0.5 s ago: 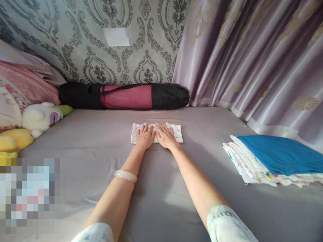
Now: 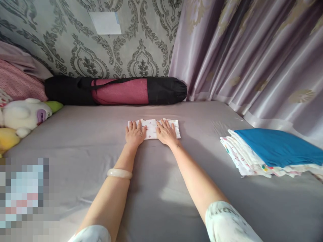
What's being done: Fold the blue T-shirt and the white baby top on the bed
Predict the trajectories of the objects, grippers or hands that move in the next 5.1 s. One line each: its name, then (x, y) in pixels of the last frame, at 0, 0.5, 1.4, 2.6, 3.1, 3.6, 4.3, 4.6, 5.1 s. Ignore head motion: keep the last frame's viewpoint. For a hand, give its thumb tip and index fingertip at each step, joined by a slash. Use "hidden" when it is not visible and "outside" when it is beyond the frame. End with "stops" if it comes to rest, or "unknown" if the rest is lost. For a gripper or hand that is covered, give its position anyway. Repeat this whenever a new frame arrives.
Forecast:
left hand: (145, 127)/(140, 121) (141, 126)/(134, 121) (139, 124)/(133, 120) (151, 128)/(149, 123) (144, 127)/(140, 121) (144, 125)/(142, 122) (136, 124)/(139, 121) (136, 125)/(136, 124) (136, 125)/(136, 124)

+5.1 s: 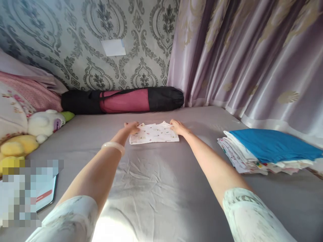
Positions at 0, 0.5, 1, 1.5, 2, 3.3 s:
white patterned baby top: (154, 133) (155, 128) (158, 151) (156, 159) (157, 155) (157, 155)
left hand: (138, 129)/(138, 128) (133, 124)/(134, 126) (129, 154)/(138, 151) (140, 156)/(145, 149) (154, 157)/(155, 146) (153, 155)/(148, 144)
right hand: (171, 127)/(169, 124) (176, 122)/(173, 120) (186, 151)/(177, 150) (176, 154)/(167, 150) (157, 157)/(155, 145) (163, 152)/(167, 142)

